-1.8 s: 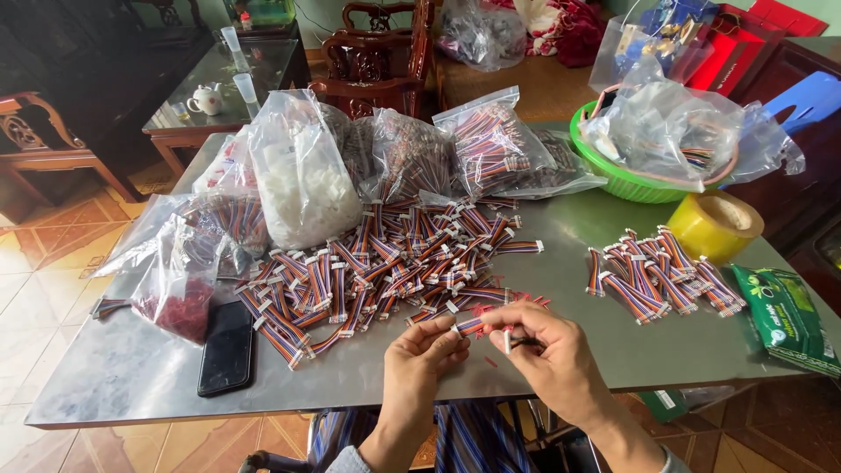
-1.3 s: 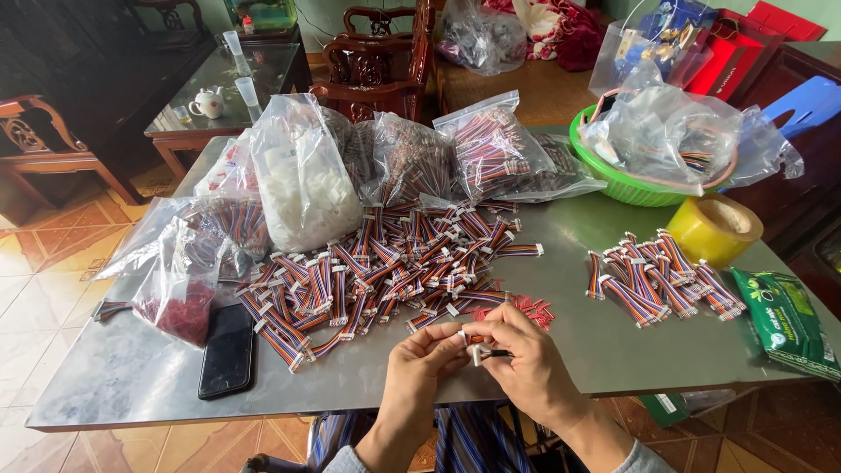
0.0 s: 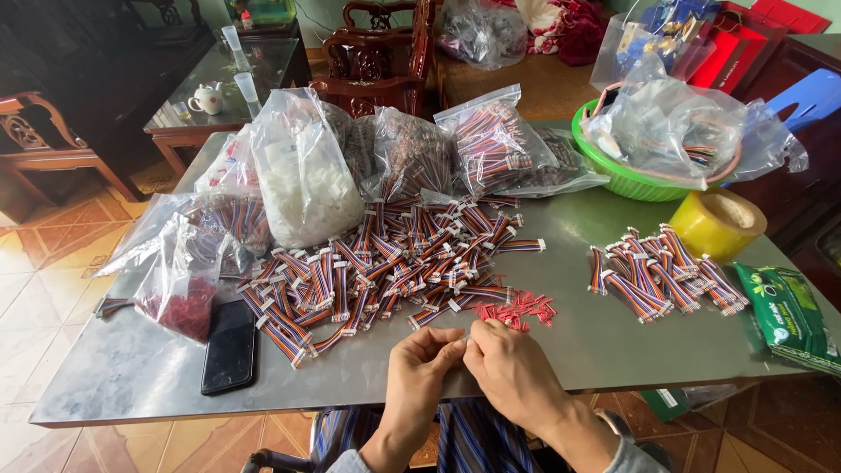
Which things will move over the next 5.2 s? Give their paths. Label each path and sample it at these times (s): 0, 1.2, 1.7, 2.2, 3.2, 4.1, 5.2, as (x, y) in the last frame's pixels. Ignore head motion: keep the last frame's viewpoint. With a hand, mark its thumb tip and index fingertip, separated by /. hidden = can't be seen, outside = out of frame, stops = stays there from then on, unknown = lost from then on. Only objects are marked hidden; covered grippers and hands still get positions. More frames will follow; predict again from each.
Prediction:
white connector tool with black wires: hidden (561, 309) (562, 309) (516, 333) (477, 336) (572, 296) (504, 343)
striped ribbon cable: hidden hidden (462, 301) (476, 311) (466, 334) hidden hidden
left hand: (466, 342)/(465, 338) (446, 282)/(451, 272) (434, 321)/(431, 311) (449, 328)/(447, 319) (462, 331)/(461, 325) (482, 307)/(489, 297) (441, 331)/(444, 315)
right hand: (473, 343)/(483, 356) (568, 316)/(561, 310) (555, 311)/(540, 300) (486, 332)/(478, 322) (481, 335)/(493, 355) (572, 305)/(581, 307) (484, 339)/(478, 322)

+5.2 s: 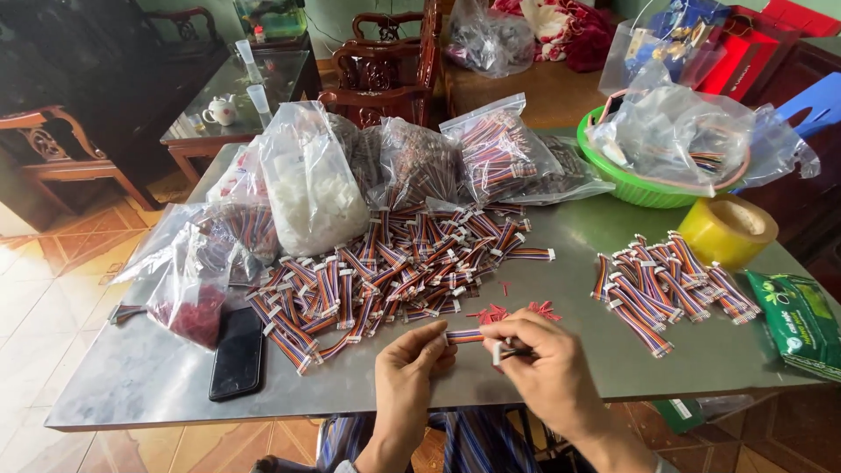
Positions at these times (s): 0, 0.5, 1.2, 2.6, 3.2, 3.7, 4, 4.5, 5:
white connector tool with black wires: (505, 352) (476, 360) (482, 347) (575, 317) (576, 310) (505, 358) (483, 359) (482, 347) (539, 328)
striped ribbon cable: hidden hidden hidden hidden (391, 278) (471, 332) (474, 341) (471, 346) hidden
left hand: (443, 339)/(447, 323) (453, 341)/(457, 330) (453, 342)/(456, 333) (351, 281)/(343, 272) (374, 270)/(378, 256) (447, 337)/(452, 319) (462, 343)/(462, 331) (464, 344)/(466, 335) (472, 346)/(471, 341)
right hand: (485, 348)/(479, 331) (482, 354)/(463, 330) (473, 357)/(480, 360) (569, 325)/(559, 311) (581, 315)/(558, 307) (491, 349)/(479, 327) (488, 356)/(472, 334) (486, 344)/(498, 365) (479, 344)/(491, 363)

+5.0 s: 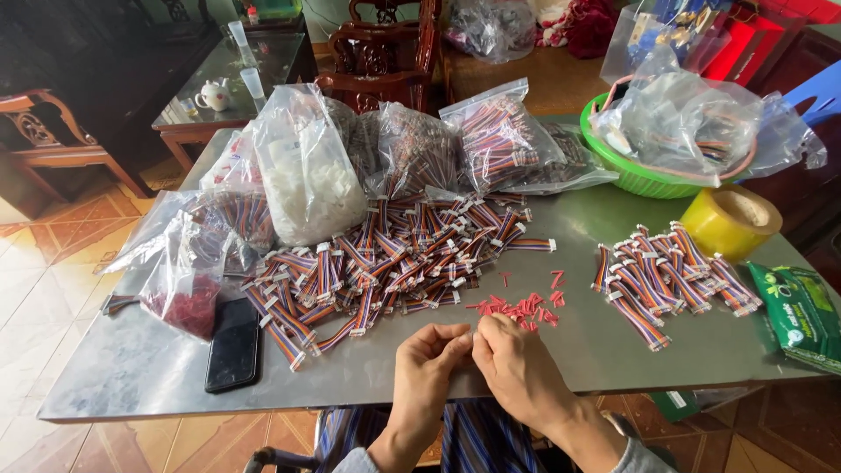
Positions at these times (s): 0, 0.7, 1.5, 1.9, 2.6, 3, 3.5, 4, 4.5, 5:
white connector tool with black wires: (540, 319) (602, 299) (568, 274) (561, 282) (486, 360) (476, 365) (471, 342) (506, 312) (535, 288) (559, 267)
striped ribbon cable: hidden hidden hidden (410, 296) (473, 335) (467, 342) (465, 341) hidden hidden hidden
left hand: (472, 337)/(471, 332) (331, 259)/(318, 251) (331, 240)/(337, 219) (378, 300)/(379, 284) (452, 337)/(454, 324) (456, 341)/(463, 333) (464, 338)/(465, 332) (465, 342)/(466, 339) (330, 254)/(313, 250) (324, 248)/(326, 219)
right hand: (479, 334)/(492, 354) (600, 304)/(592, 286) (566, 282)/(559, 273) (568, 283)/(561, 267) (483, 344)/(473, 324) (476, 355)/(453, 328) (476, 338)/(493, 358) (475, 342)/(489, 358) (600, 295)/(633, 263) (562, 276)/(551, 265)

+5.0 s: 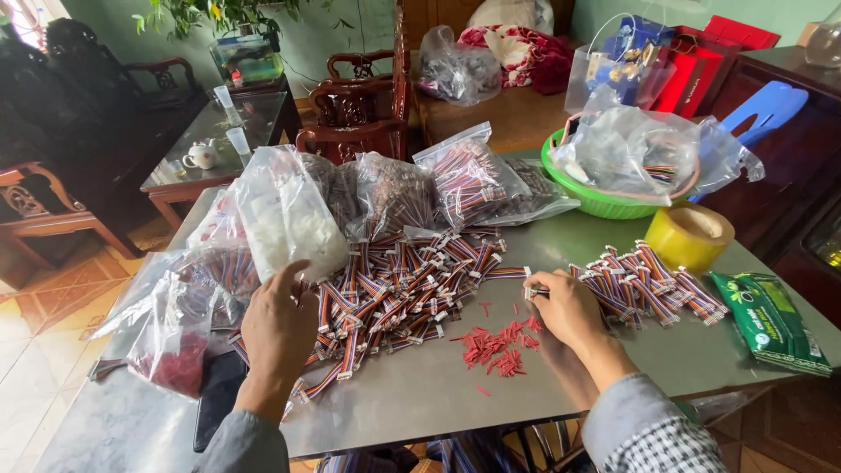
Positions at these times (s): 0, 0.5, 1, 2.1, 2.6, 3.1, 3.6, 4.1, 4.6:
white connector tool with black wires: (535, 292) (525, 311) (458, 386) hidden (535, 311) (541, 324) (551, 309) (537, 311) (527, 334)
striped ribbon cable: hidden (392, 337) (443, 365) hidden hidden hidden hidden hidden hidden
striped ribbon cable: hidden hidden hidden hidden hidden hidden (299, 312) (381, 387) (414, 371)
left hand: (306, 294)/(307, 266) (368, 343)/(369, 329) (424, 370)/(427, 353) (444, 373)/(445, 367) (359, 332)/(366, 312) (308, 316)/(303, 300) (288, 319)/(292, 311) (345, 394)/(349, 378) (386, 387)/(385, 376)
right hand: (538, 300)/(527, 291) (531, 314)/(508, 311) (456, 374)/(444, 349) (454, 373)/(472, 389) (536, 325)/(545, 323) (543, 329)/(529, 315) (547, 315)/(541, 304) (548, 309)/(546, 306) (504, 335)/(497, 318)

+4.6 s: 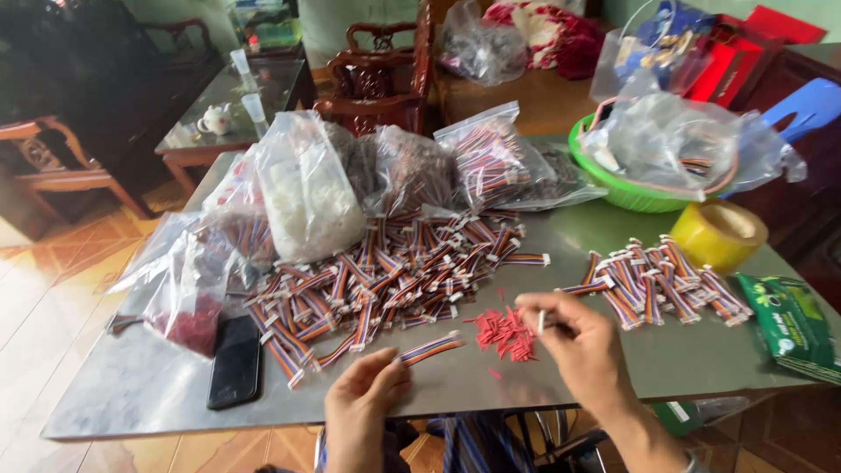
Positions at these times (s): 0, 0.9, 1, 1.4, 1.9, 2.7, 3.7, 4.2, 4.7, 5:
white connector tool with black wires: (548, 322) (475, 365) (473, 367) (513, 344) (554, 321) (544, 317) (565, 336) (474, 377) (474, 362) (463, 361)
striped ribbon cable: (428, 349) (459, 367) (459, 368) hidden hidden (627, 322) stops
striped ribbon cable: hidden hidden hidden hidden hidden hidden (355, 313) (458, 356) stops
left hand: (400, 363)/(399, 353) (457, 363)/(459, 356) (455, 364)/(457, 355) (464, 365)/(464, 360) (362, 355)/(376, 321) (326, 323)/(323, 324) (328, 329)/(321, 313) (444, 358)/(444, 343) (446, 359)/(448, 349) (452, 361)/(452, 357)
right hand: (525, 322)/(519, 304) (476, 366)/(484, 385) (475, 365)/(494, 382) (475, 364)/(490, 383) (556, 326)/(562, 324) (552, 321)/(548, 316) (550, 335)/(543, 316) (465, 369)/(457, 346) (471, 361)/(489, 381) (466, 363)/(483, 379)

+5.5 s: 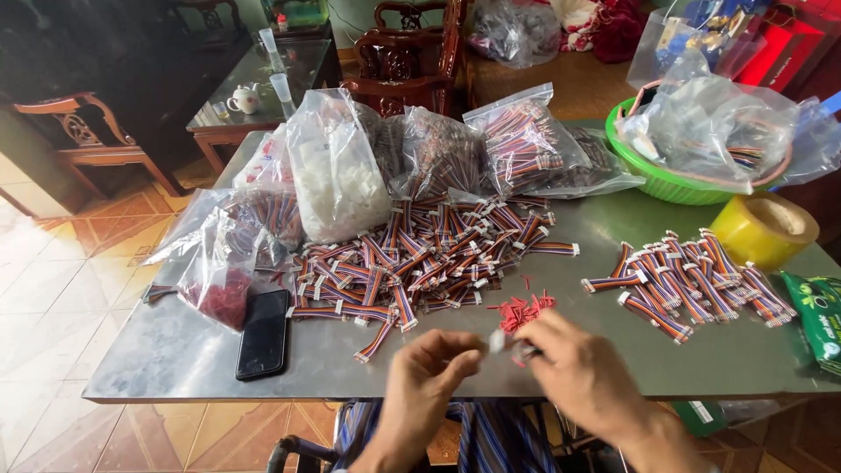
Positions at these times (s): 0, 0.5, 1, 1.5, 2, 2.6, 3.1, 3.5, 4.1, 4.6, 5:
white connector tool with black wires: (505, 343) (607, 321) (583, 318) (607, 306) (518, 359) (512, 343) (503, 341) (497, 340) (583, 311) (585, 304) (516, 361)
striped ribbon cable: hidden hidden hidden (401, 321) (501, 334) (498, 342) hidden hidden hidden hidden hidden
striped ribbon cable: hidden hidden hidden hidden (362, 334) (362, 334) (362, 334) (362, 334) (356, 331) (410, 305) (487, 330)
left hand: (480, 355)/(482, 346) (349, 322)/(352, 307) (351, 314)/(353, 316) (423, 306)/(425, 298) (482, 335)/(487, 319) (486, 340)/(489, 331) (493, 341)/(494, 336) (481, 339)/(483, 332) (342, 351)/(336, 345) (377, 326)/(373, 316) (463, 336)/(464, 322)
right hand: (525, 355)/(520, 348) (599, 327)/(598, 311) (586, 326)/(580, 322) (592, 305)/(582, 295) (517, 343)/(508, 321) (511, 346)/(532, 366) (504, 344)/(520, 363) (495, 358)/(505, 328) (574, 318)/(575, 310) (585, 310)/(573, 297) (525, 350)/(504, 318)

